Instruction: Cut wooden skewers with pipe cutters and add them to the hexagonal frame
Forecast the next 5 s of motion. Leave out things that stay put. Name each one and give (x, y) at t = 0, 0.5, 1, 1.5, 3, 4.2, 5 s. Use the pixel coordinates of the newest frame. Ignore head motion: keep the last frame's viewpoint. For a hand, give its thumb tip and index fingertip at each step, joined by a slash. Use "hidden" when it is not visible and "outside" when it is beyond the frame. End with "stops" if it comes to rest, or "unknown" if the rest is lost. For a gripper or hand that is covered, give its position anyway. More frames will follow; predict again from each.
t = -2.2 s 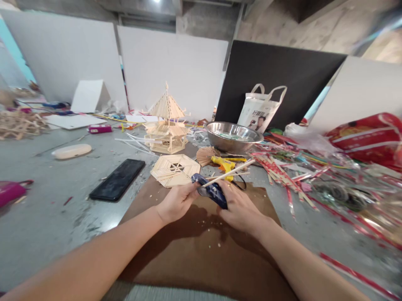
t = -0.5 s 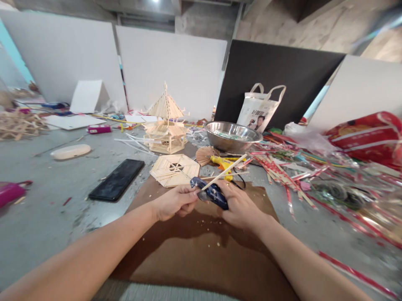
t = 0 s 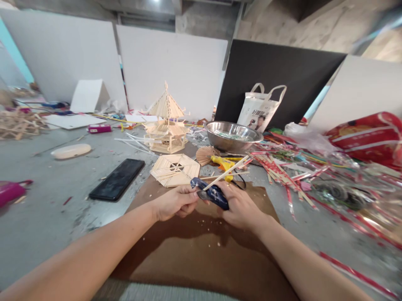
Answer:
long wooden skewer: (225, 174) (225, 173) (223, 168) (222, 168) (223, 173) (218, 168) (221, 172)
left hand: (200, 195)/(206, 204) (199, 195)/(202, 204) (200, 190)/(202, 200) (201, 187)/(206, 190) (199, 196)/(201, 206) (202, 187)/(204, 195) (200, 195)/(200, 206)
right hand: (226, 207)/(212, 187) (224, 207)/(212, 188) (221, 204)/(215, 194) (219, 203)/(214, 187) (222, 209)/(212, 192) (219, 205)/(217, 193) (223, 208)/(212, 189)

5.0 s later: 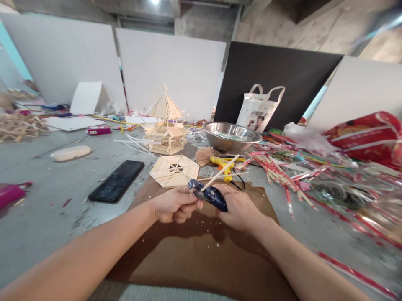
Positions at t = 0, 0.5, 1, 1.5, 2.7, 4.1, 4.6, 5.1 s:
blue pipe cutter: (211, 196) (212, 198) (211, 195) (211, 192) (210, 193) (243, 169) (255, 178) (257, 186)
long wooden skewer: (220, 173) (221, 174) (218, 169) (218, 170) (214, 168) (212, 164) (214, 176) (206, 184)
left hand: (199, 196)/(198, 207) (199, 197)/(197, 210) (201, 190)/(199, 202) (202, 190)/(200, 199) (200, 187)/(199, 198) (198, 185)/(197, 194) (198, 188)/(199, 196) (199, 193)/(197, 201)
right hand: (222, 209)/(211, 189) (220, 212)/(214, 201) (220, 208)/(218, 202) (219, 205)/(213, 187) (218, 206)/(217, 200) (238, 174)/(251, 163) (249, 176)/(265, 172) (213, 194)/(207, 186)

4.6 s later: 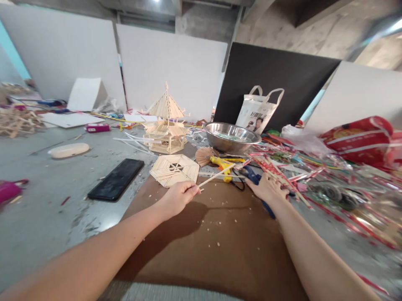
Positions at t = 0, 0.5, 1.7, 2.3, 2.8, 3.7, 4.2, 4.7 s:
blue pipe cutter: (254, 179) (258, 187) stops
long wooden skewer: (216, 176) (209, 184) (217, 193) (217, 193) (217, 193) (217, 193) (214, 192) (225, 197)
short wooden skewer piece: hidden hidden hidden (209, 201) (208, 198) (197, 188) stops
left hand: (199, 187)/(200, 196) (201, 193)/(198, 200) (203, 204)/(198, 212) (206, 204)/(203, 210) (206, 199)/(204, 206) (191, 191)/(198, 187) (189, 191)/(197, 188) (201, 194)/(206, 184)
right hand: (249, 176)/(264, 173) (214, 194)/(209, 186) (211, 204)/(210, 204) (213, 202)/(211, 205) (216, 196)/(213, 200) (217, 192)/(212, 191) (218, 191)/(214, 190) (218, 196)/(213, 194)

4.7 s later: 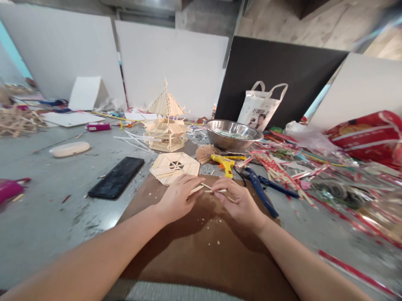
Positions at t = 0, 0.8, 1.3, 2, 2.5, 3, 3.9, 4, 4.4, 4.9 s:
blue pipe cutter: (259, 185) (259, 185) (253, 179) (241, 169) (221, 188) (221, 188) (220, 189) (220, 189) (220, 188) (231, 175)
long wooden skewer: (224, 196) (214, 182) stops
short wooden skewer piece: (197, 189) (200, 173) (199, 174) (200, 176) (205, 186) (205, 186) (203, 188) (202, 188) (202, 187) (206, 186)
left hand: (201, 192)/(206, 182) (194, 179)/(193, 187) (195, 181)/(192, 189) (196, 181)/(197, 187) (200, 189)/(197, 197) (200, 190)/(199, 197) (200, 191)/(194, 200) (200, 191)/(194, 201) (201, 189)/(194, 199) (202, 188)/(197, 198)
right hand: (218, 194)/(213, 192) (239, 187)/(252, 171) unknown

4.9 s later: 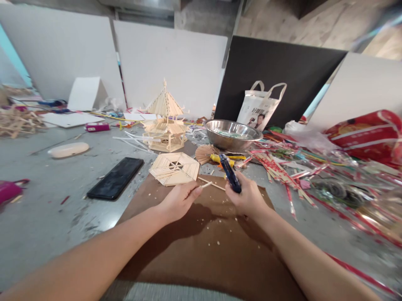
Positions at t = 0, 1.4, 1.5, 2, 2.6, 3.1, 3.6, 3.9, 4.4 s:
blue pipe cutter: (231, 175) (225, 178) (225, 178) (225, 179) (237, 176) (221, 188) (238, 177) (237, 177) (233, 182)
short wooden skewer piece: (196, 190) (196, 190) (196, 190) (192, 189) (195, 183) (193, 176) (196, 187) (194, 184) (202, 193)
short wooden skewer piece: (205, 186) (196, 189) (195, 188) (191, 187) (193, 178) (190, 171) (197, 181) (196, 179) (206, 189)
left hand: (201, 188)/(196, 198) (191, 194)/(187, 194) (191, 193)/(187, 194) (180, 194)/(182, 197) (201, 188)/(201, 183) (203, 183)/(200, 188) (195, 195)/(197, 197) (193, 197)/(197, 196) (205, 203)/(202, 207)
right hand: (227, 187)/(227, 184) (225, 186)/(224, 177) (225, 186)/(224, 176) (224, 187)/(223, 177) (220, 184)/(223, 180) (215, 198)/(213, 185) (225, 183)/(227, 174) (224, 185)/(225, 175) (220, 192)/(218, 185)

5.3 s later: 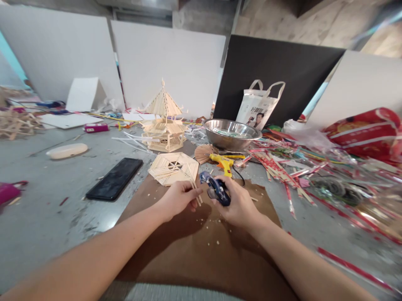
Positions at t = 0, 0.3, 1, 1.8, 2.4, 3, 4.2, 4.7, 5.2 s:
blue pipe cutter: (218, 190) (218, 189) (234, 184) (203, 233) (221, 192) (224, 188) (218, 183) (214, 188) (214, 189)
short wooden skewer piece: (196, 196) (195, 188) (201, 191) (195, 190) (200, 190) (196, 188) (198, 177) (200, 183) (201, 185)
short wooden skewer piece: (196, 190) (197, 184) (212, 191) (197, 185) (204, 186) (199, 183) (200, 175) (205, 179) (206, 180)
left hand: (203, 190)/(200, 199) (201, 197)/(199, 205) (203, 195)/(198, 204) (202, 184)/(202, 193) (201, 199)/(202, 202) (204, 200)/(203, 200) (193, 187)/(192, 195) (192, 192)/(196, 193) (194, 193)/(199, 194)
right hand: (215, 200)/(213, 182) (216, 198)/(214, 183) (223, 190)/(222, 181) (206, 224)/(196, 210) (220, 202)/(214, 183) (221, 199)/(217, 180) (224, 194)/(219, 178) (221, 198)/(214, 183) (220, 199)/(215, 184)

